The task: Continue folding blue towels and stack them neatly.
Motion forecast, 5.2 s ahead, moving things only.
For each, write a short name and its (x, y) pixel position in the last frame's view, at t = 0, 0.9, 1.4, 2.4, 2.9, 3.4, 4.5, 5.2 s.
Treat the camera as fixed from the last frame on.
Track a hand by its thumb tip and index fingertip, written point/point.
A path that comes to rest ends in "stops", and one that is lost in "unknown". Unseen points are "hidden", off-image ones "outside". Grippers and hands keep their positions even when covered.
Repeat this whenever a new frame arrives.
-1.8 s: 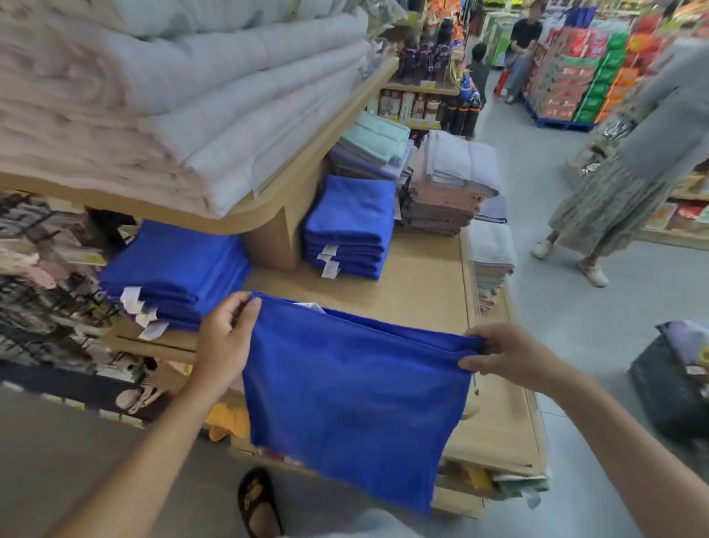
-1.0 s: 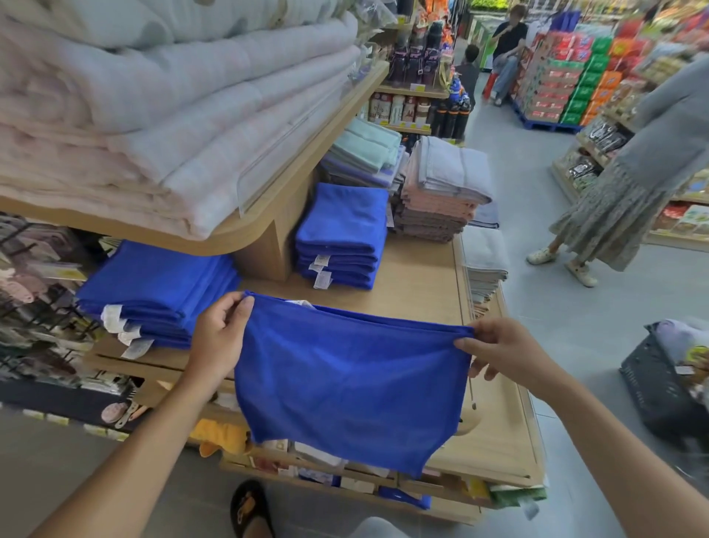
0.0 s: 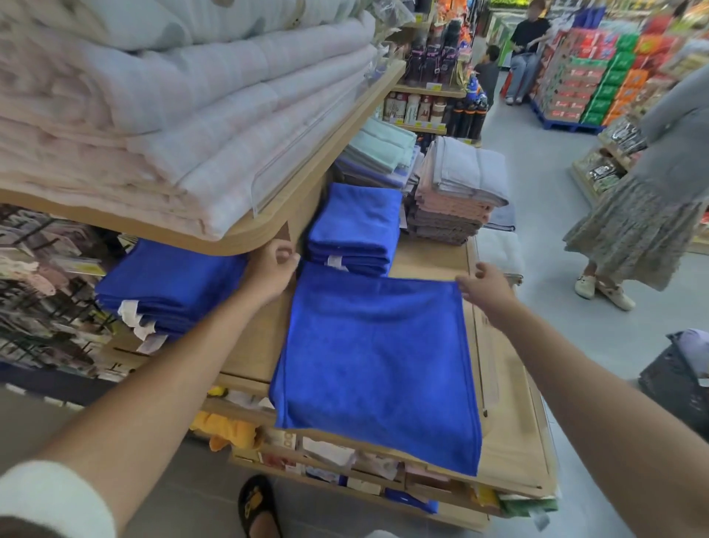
blue towel: (377, 361) (373, 368) (372, 361) (377, 369) (372, 340) (367, 316) (368, 348) (371, 349)
left hand: (295, 255)/(294, 253) (273, 423)/(279, 434) (275, 414)/(273, 421) (317, 282)/(307, 282) unknown
right hand: (458, 279)/(476, 268) (387, 367)/(393, 340) (387, 368)/(394, 341) (444, 297)/(443, 292) (461, 253)/(462, 258) (469, 257)/(463, 256) (382, 338)/(401, 314) (427, 347)/(463, 320)

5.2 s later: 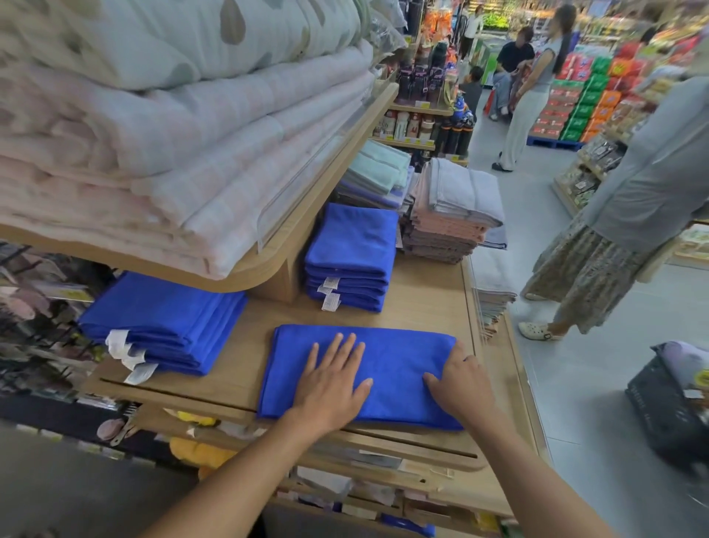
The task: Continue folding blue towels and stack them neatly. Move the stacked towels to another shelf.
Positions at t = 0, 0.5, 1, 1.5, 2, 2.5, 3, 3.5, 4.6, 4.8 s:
blue towel: (371, 374) (372, 370) (338, 369) (314, 379) (321, 371) (325, 373) (364, 313) (364, 230) (395, 256) (477, 264)
stack of folded blue towels: (352, 257) (352, 257) (352, 257) (352, 257) (352, 257) (352, 257) (352, 257) (352, 257) (416, 233) (534, 239)
left hand: (368, 377)/(358, 339) (373, 380)/(363, 343) (314, 345)/(312, 327) (272, 343)/(276, 334) (306, 355)/(307, 329) (306, 356)/(300, 325) (337, 316)/(337, 304) (347, 217)/(338, 203) (409, 257)/(374, 217) (499, 273)/(458, 214)
right hand: (427, 371)/(462, 342) (434, 346)/(433, 351) (346, 311)/(354, 297) (284, 336)/(280, 336) (322, 367)/(337, 333) (333, 351)/(348, 347) (385, 291)/(386, 278) (387, 230)/(389, 229) (422, 258)/(411, 270) (513, 271)/(493, 274)

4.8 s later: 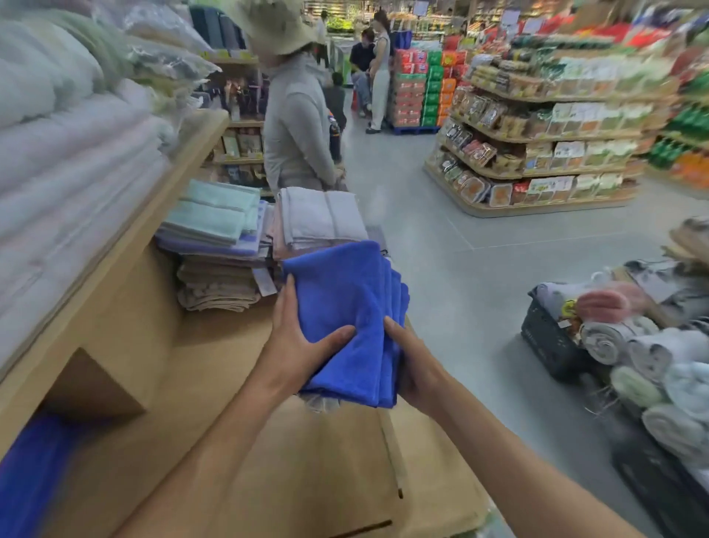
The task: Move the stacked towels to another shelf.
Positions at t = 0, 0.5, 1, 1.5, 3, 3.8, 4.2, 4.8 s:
blue towel: (338, 316) (618, 348) (675, 357) (624, 291) (415, 173) (311, 178) (258, 187) (243, 224)
stack of folded blue towels: (348, 329) (704, 369) outside (660, 278) (427, 162) (320, 167) (267, 175) (246, 209)
left hand: (356, 329)/(304, 266) outside/(652, 293) outside/(708, 299) (683, 265)/(632, 238) (439, 140)/(407, 142) (339, 131)/(313, 146) (289, 129)/(266, 142) (260, 131)/(277, 155)
right hand: (374, 316)/(364, 313) outside/(666, 355) outside (681, 274)/(662, 280) (437, 146)/(427, 156) (335, 136)/(321, 152) (284, 133)/(266, 155) (247, 141)/(249, 169)

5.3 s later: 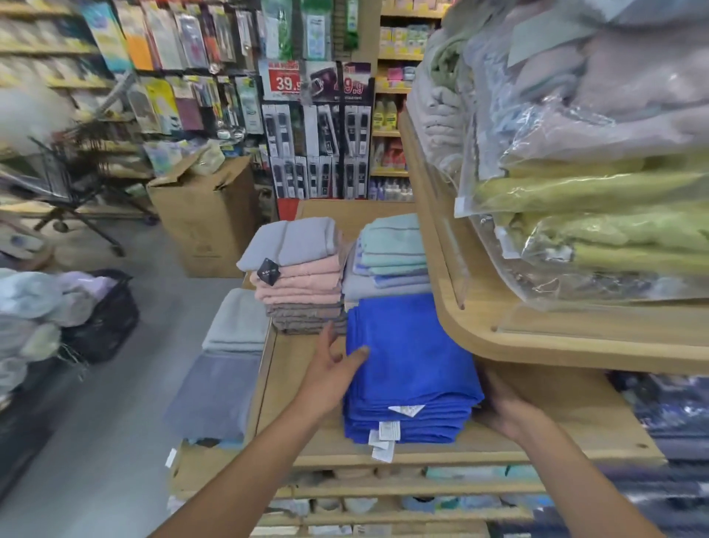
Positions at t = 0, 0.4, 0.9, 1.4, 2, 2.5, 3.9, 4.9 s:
blue towel: (408, 349) (420, 356) (420, 364) (420, 364) (420, 364) hidden hidden hidden
stack of folded blue towels: (408, 372) (422, 375) (419, 380) (419, 380) (419, 380) hidden hidden hidden
left hand: (366, 346)/(345, 318) (376, 336)/(402, 348) (416, 342)/(409, 306) (401, 355)/(399, 325) outside/(28, 523) outside (89, 250)/(94, 248) (251, 182)/(252, 182)
right hand: (462, 357)/(444, 366) (471, 360)/(450, 370) (437, 348)/(439, 330) (432, 357)/(444, 333) (110, 462)/(96, 454) (32, 512)/(28, 502) (146, 243)/(146, 239) (253, 200)/(256, 200)

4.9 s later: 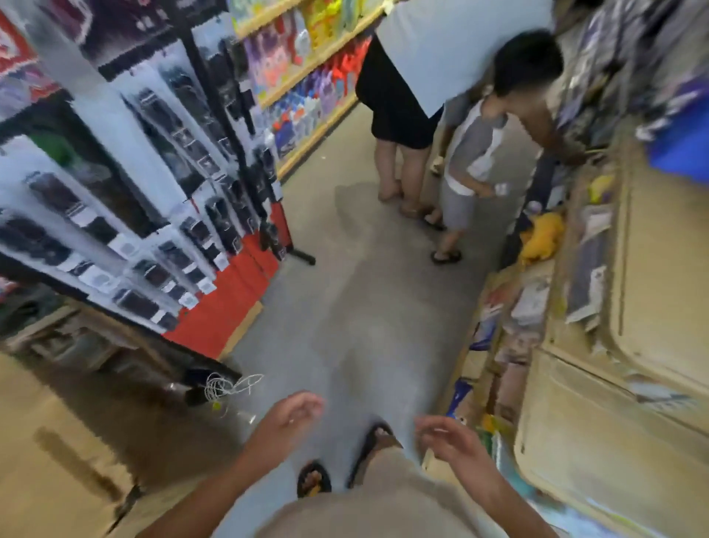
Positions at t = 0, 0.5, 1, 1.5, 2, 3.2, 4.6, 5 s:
stack of folded blue towels: (681, 139) (681, 139) (681, 139) outside (705, 178) outside outside outside
left hand: (316, 416)/(323, 412) (398, 290)/(412, 282) (642, 131)/(656, 131) outside outside outside outside outside
right hand: (423, 444)/(421, 433) (476, 270)/(473, 265) (644, 171)/(652, 161) (681, 168)/(674, 166) (691, 223)/(692, 214) outside outside outside

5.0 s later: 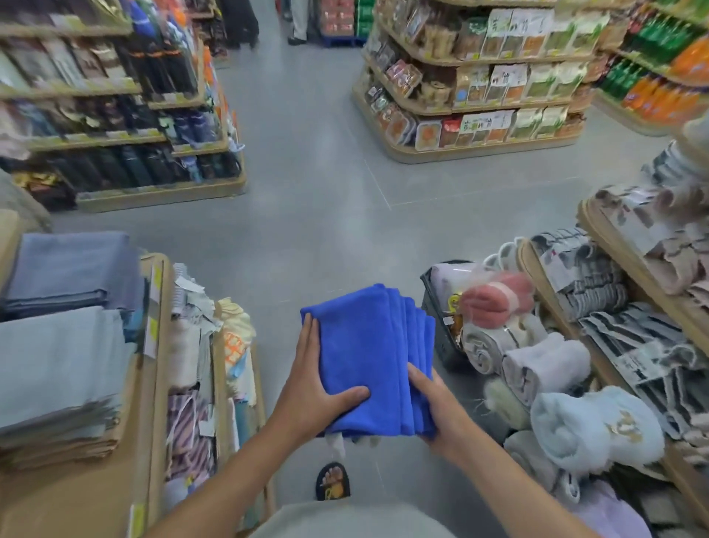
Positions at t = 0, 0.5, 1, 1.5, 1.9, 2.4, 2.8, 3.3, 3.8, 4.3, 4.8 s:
stack of folded blue towels: (371, 364) (346, 206) (272, 139) (173, 106) (69, 95) outside outside outside outside outside outside
left hand: (370, 391)/(316, 313) (347, 219)/(301, 177) (278, 137)/(220, 130) (178, 101)/(116, 102) (82, 96)/(5, 101) outside outside outside outside outside outside
right hand: (398, 366)/(395, 353) (364, 206)/(359, 213) (284, 135)/(279, 147) (183, 98)/(181, 117) (75, 81)/(77, 107) outside outside outside outside outside outside

